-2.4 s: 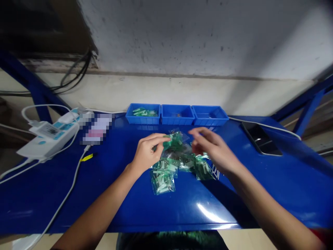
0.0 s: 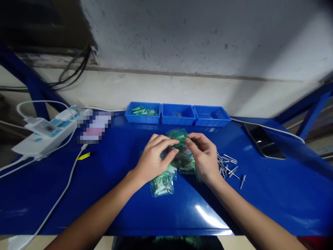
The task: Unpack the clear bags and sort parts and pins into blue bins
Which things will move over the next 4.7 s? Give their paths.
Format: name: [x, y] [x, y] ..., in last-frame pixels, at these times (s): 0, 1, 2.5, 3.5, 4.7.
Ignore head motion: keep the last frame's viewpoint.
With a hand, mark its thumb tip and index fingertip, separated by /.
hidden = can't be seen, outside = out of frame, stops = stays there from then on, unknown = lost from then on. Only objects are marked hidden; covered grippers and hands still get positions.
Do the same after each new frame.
clear bag of green parts: [178, 138] [171, 140] hidden hidden hidden
clear bag of green parts: hidden [153, 163] [147, 161] [171, 146] [178, 138]
left hand: [174, 147]/[179, 142] [163, 133]/[171, 139] [154, 153]/[153, 147] [164, 144]/[168, 142] [171, 152]/[177, 146]
right hand: [186, 140]/[186, 139] [183, 148]/[175, 143] [171, 155]/[167, 156] [178, 144]/[174, 152] [184, 141]/[178, 148]

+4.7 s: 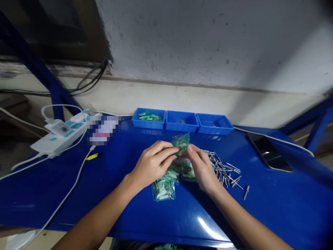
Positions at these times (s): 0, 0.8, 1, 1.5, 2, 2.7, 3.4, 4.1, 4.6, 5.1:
clear bag of green parts: [181, 144] [181, 147] [182, 146] [170, 149] [158, 116] hidden hidden hidden hidden hidden
small clear plastic bag: hidden hidden hidden hidden hidden [175, 147] [179, 147] [179, 149] [207, 139] hidden
small clear bag of pins: hidden hidden hidden hidden [159, 148] hidden hidden hidden hidden [159, 140]
left hand: [174, 157]/[180, 152] [170, 152]/[179, 147] [168, 153]/[182, 145] [168, 143]/[174, 146] [156, 122]/[159, 110] [167, 148]/[173, 152] [172, 147]/[178, 148] [174, 152]/[178, 149] [163, 147]/[159, 142] [163, 144]/[160, 136]
right hand: [187, 147]/[180, 153] [184, 152]/[177, 154] [191, 146]/[179, 150] [177, 159]/[172, 148] [178, 156]/[175, 150] [182, 149]/[178, 146] [188, 154]/[182, 153] [181, 151]/[179, 147] [211, 139]/[213, 135] [181, 146]/[181, 140]

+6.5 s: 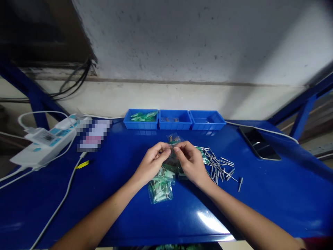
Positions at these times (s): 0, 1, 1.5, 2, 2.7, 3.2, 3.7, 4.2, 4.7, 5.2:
small clear bag of pins: [172, 148] [177, 145] [175, 143] [170, 148] [168, 150] [168, 146] [219, 117] hidden hidden hidden
small clear plastic bag: hidden hidden hidden hidden hidden hidden hidden hidden [156, 150] [168, 144]
left hand: [170, 150]/[172, 151] [174, 153]/[175, 153] [172, 150]/[172, 150] [164, 145]/[165, 146] [160, 149]/[162, 150] [159, 144]/[161, 147] [168, 156]/[168, 148] [161, 153]/[161, 148] [152, 148]/[153, 148] [161, 144]/[164, 139]
right hand: [175, 148]/[175, 152] [182, 142]/[182, 145] [182, 143]/[182, 146] [170, 153]/[173, 156] [169, 154]/[170, 156] [176, 144]/[174, 150] [223, 123]/[232, 118] [186, 137]/[188, 127] [179, 146]/[176, 148] [174, 150]/[173, 139]

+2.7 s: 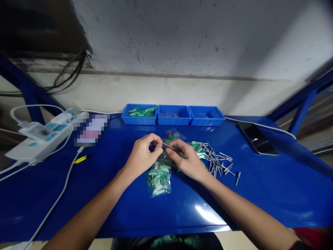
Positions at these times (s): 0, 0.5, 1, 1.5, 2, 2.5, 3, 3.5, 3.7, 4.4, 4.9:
small clear bag of pins: [166, 146] [166, 142] [218, 113] hidden hidden hidden hidden hidden hidden hidden hidden
small clear plastic bag: hidden hidden hidden hidden [154, 147] [167, 140] [174, 143] [170, 145] [169, 146] [169, 142] [184, 129]
left hand: [158, 146]/[161, 146] [158, 140]/[159, 143] [166, 153]/[166, 145] [159, 150]/[159, 144] [151, 145]/[152, 144] [160, 140]/[162, 135] [170, 152]/[172, 154] [163, 144]/[165, 144] [162, 145]/[164, 149] [164, 142]/[165, 142] [167, 150]/[172, 142]
right hand: [168, 150]/[169, 152] [175, 140]/[173, 146] [221, 118]/[231, 113] [184, 133]/[187, 123] [177, 142]/[175, 144] [172, 146]/[171, 135] [181, 140]/[183, 135] [176, 142]/[176, 140] [176, 141]/[173, 144] [178, 153]/[172, 147] [190, 129]/[194, 122]

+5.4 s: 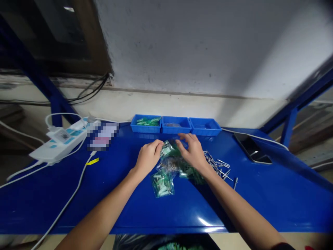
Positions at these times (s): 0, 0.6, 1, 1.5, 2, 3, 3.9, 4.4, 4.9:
clear bag of pale green parts: [166, 149] [168, 150] [169, 146] [173, 142] [167, 145] hidden hidden hidden hidden
clear bag of green parts: hidden hidden hidden hidden hidden [174, 148] [176, 140] [169, 143] [175, 139]
left hand: [162, 144]/[164, 146] [160, 145]/[168, 149] [160, 139]/[164, 141] [164, 149]/[171, 150] [164, 143]/[168, 145] [171, 154]/[170, 145] [169, 145]/[174, 144] [163, 136]/[167, 142] [175, 152]/[179, 144]
right hand: [176, 139]/[176, 133] [172, 147]/[172, 142] [176, 151]/[174, 151] [177, 143]/[172, 152] [178, 153]/[166, 143] [177, 150]/[176, 143] [181, 138]/[176, 144] [178, 150]/[172, 147] [181, 139]/[177, 143]

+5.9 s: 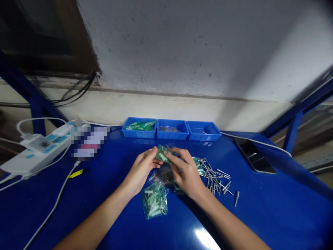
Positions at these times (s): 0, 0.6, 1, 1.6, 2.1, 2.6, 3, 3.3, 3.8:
clear bag of green parts: [163, 155] [135, 125] hidden hidden hidden hidden hidden hidden hidden
left hand: [159, 150]/[164, 155] [130, 126]/[134, 126] [163, 144]/[162, 136] [163, 159]/[170, 165] [167, 150]/[170, 153] [173, 159]/[177, 159] [168, 152]/[168, 153] [168, 157]/[172, 154] [165, 149]/[169, 151]
right hand: [174, 162]/[163, 153] [168, 163]/[167, 151] [178, 153]/[178, 145] [174, 153]/[171, 158] [181, 160]/[173, 157] [179, 153]/[177, 152] [178, 161]/[171, 156] [175, 155]/[171, 156] [179, 163]/[167, 158]

